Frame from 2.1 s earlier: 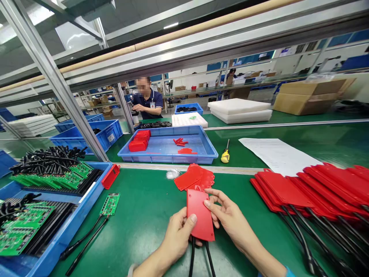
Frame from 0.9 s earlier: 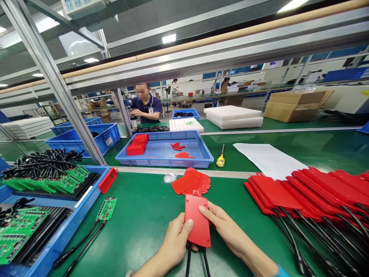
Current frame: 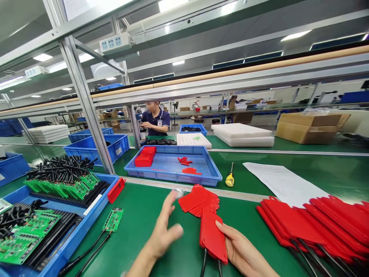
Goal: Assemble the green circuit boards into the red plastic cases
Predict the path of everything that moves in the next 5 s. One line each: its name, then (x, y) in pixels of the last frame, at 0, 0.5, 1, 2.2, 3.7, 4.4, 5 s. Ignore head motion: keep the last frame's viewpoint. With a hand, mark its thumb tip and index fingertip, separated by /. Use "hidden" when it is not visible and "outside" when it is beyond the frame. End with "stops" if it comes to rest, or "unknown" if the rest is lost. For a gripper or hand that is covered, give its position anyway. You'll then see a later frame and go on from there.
red plastic case with black cables: (213, 235) (205, 237) (195, 238) (188, 242) (192, 239) (187, 236) (288, 207)
left hand: (176, 222)/(177, 196) (213, 268)/(233, 275) (200, 241)/(199, 237) (197, 235)/(195, 237) (180, 217)/(186, 210) (179, 215)/(182, 214) (181, 216)/(185, 213)

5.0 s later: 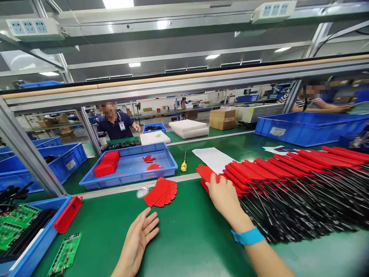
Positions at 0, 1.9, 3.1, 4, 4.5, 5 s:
green circuit board with black cables: (66, 253) hidden (150, 226) (151, 231) (154, 236) (140, 230)
red plastic case shell: (68, 215) (74, 206) (141, 230) (143, 229) (147, 233) (134, 229)
left hand: (145, 213)/(149, 208) (75, 202)/(73, 198) (149, 224)/(141, 202) (148, 219)/(143, 201) (153, 223)/(150, 204) (140, 225)/(141, 211)

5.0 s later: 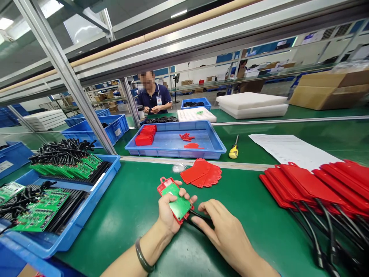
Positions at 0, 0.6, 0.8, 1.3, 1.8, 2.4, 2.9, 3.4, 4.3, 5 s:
green circuit board with black cables: (176, 201) (176, 203) (175, 202) (173, 203) (173, 202) (176, 203) (174, 201) (186, 203) (189, 193) (193, 192)
red plastic case shell: (174, 200) (174, 202) (174, 201) (171, 201) (172, 201) (175, 202) (173, 199) (185, 201) (188, 191) (193, 191)
left hand: (178, 198)/(180, 186) (176, 197)/(176, 185) (176, 196)/(175, 185) (174, 197)/(173, 185) (174, 196)/(174, 185) (176, 198)/(177, 185) (174, 196)/(178, 184) (187, 197)/(193, 187) (196, 199)/(195, 195) (201, 203)/(201, 199)
right hand: (194, 216)/(197, 218) (190, 221)/(190, 229) (190, 220)/(190, 232) (188, 216)/(186, 232) (192, 224)/(190, 227) (193, 211)/(195, 230) (191, 212)/(189, 225) (192, 211)/(189, 216) (197, 207)/(194, 205) (199, 202)/(200, 203)

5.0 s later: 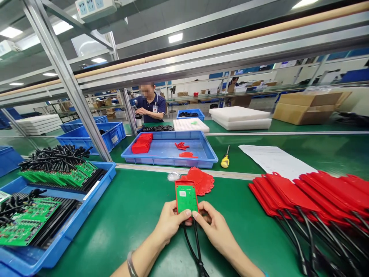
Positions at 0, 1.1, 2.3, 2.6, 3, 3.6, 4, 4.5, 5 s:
green circuit board with black cables: (187, 200) (197, 205) (185, 201) (172, 190) (167, 189) (183, 200) (187, 204) (189, 207) hidden
red plastic case shell: (187, 199) (198, 204) (185, 199) (172, 189) (167, 188) (184, 199) (187, 202) (190, 208) (200, 214)
flat red plastic lid: hidden hidden hidden hidden (186, 182) (201, 203) (213, 200) (203, 210) (201, 214)
left hand: (194, 211)/(195, 207) (201, 218)/(193, 212) (191, 210)/(187, 202) (178, 197)/(175, 194) (171, 195)/(171, 194) (187, 211)/(188, 207) (192, 213)/(194, 211) (209, 238)/(200, 205) (209, 233)/(205, 207)
right hand: (193, 210)/(193, 211) (195, 207)/(189, 203) (186, 223)/(183, 201) (190, 208)/(186, 198) (178, 189)/(187, 173) (211, 208)/(206, 180) (219, 191)/(217, 197) (209, 196)/(208, 191) (206, 199)/(205, 191)

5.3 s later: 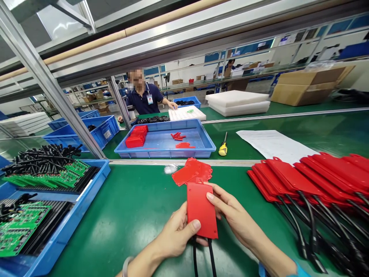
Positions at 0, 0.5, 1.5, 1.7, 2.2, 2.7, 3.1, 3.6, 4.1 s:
red plastic case shell: (201, 211) (209, 215) (184, 217) (177, 209) (187, 206) (186, 211) (186, 211) (187, 209) (181, 204)
flat red plastic lid: (202, 211) (210, 213) (184, 221) (177, 211) (187, 207) (186, 212) (185, 213) (187, 210) (181, 204)
left hand: (202, 221)/(205, 202) (204, 240)/(212, 216) (192, 216)/(188, 214) (195, 226)/(197, 225) (186, 209)/(175, 179) (181, 200)/(183, 194) (174, 190)/(180, 188) (178, 195)/(180, 187) (181, 200)/(181, 193)
right hand: (206, 192)/(200, 187) (203, 198)/(200, 200) (192, 218)/(192, 215) (197, 211)/(188, 206) (196, 208)/(184, 202) (192, 212)/(182, 207) (193, 212)/(183, 210) (193, 207)/(183, 206) (186, 225)/(185, 196)

